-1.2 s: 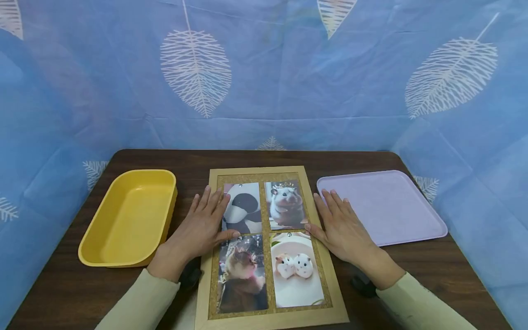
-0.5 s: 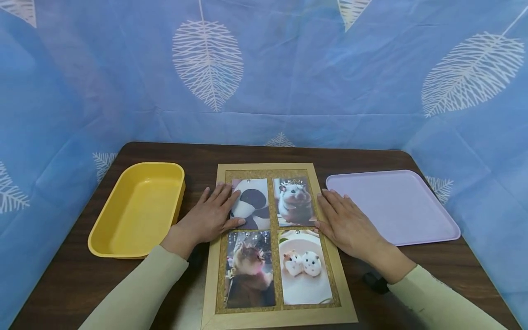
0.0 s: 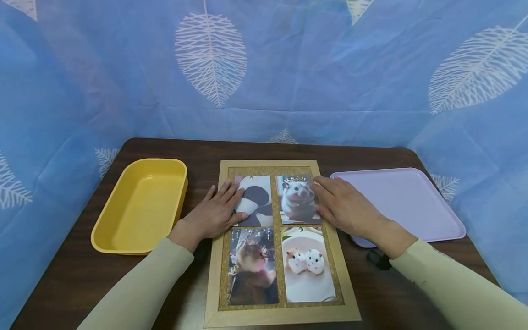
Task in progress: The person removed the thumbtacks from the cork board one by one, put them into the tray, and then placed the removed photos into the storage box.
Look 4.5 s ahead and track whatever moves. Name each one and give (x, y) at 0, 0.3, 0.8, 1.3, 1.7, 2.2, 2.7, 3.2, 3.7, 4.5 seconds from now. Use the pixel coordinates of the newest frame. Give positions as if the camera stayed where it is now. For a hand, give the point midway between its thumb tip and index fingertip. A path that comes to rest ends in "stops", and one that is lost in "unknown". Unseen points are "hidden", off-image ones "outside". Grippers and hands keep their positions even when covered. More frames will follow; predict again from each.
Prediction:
right hand: (321, 197) (307, 178) (271, 171) (255, 173) stops

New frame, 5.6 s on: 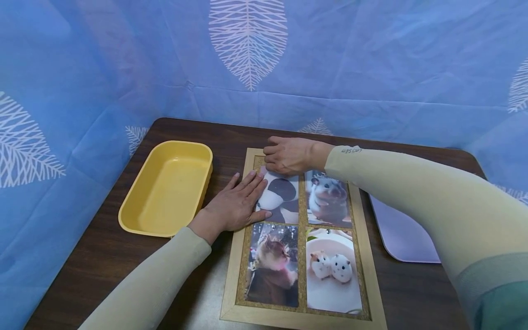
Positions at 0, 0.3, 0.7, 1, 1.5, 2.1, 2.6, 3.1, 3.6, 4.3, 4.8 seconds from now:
right hand: (281, 170) (282, 172) (283, 171) (282, 169) (281, 169) (281, 169) (282, 167) (286, 167) (301, 168) (355, 172) (405, 181)

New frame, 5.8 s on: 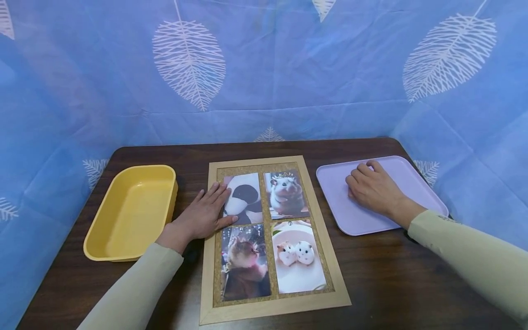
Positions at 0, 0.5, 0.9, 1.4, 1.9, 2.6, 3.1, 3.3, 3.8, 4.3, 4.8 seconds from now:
right hand: (360, 185) (358, 188) (349, 184) (319, 176) (282, 183) (264, 194) (262, 199) (261, 200) unknown

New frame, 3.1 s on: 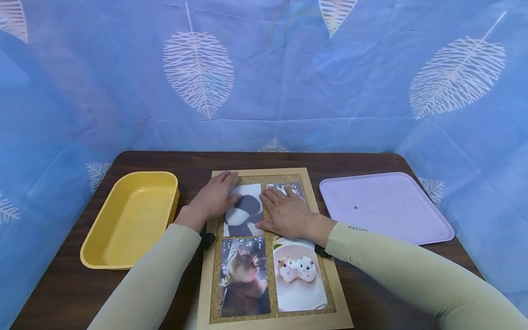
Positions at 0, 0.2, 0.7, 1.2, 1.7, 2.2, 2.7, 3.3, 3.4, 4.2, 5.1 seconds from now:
photo of a black-and-white plush toy: (243, 210) (243, 210) (243, 210) (244, 209) (245, 209) (244, 209) (244, 209) (243, 206) (244, 207) (244, 204) (237, 201)
left hand: (245, 184) (243, 180) (241, 176) (240, 176) (242, 183) (239, 192) (240, 192) (238, 189) (238, 189) (240, 187) (235, 184)

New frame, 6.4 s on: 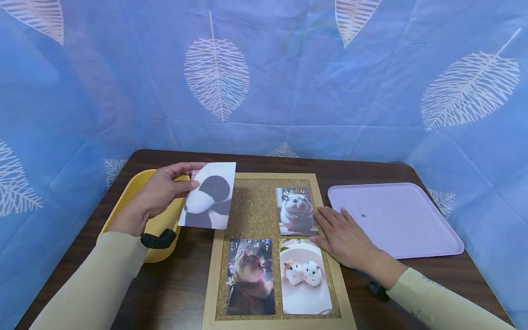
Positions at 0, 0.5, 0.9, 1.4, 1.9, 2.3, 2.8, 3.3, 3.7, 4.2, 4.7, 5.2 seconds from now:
photo of a black-and-white plush toy: (210, 194) (167, 192) (153, 200) (148, 207) (150, 211) (154, 214) (156, 217) (156, 219) (160, 222) stops
left hand: (207, 176) (169, 173) (155, 181) (151, 188) (152, 192) (154, 195) (158, 199) (155, 203) (150, 201) (194, 189) (249, 194) (284, 203)

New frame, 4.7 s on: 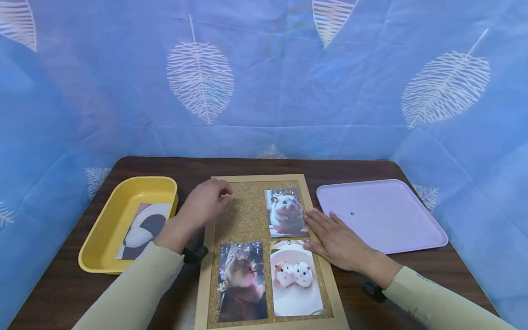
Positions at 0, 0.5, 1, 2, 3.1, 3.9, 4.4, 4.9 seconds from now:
left hand: (237, 197) (273, 204) (285, 210) unknown

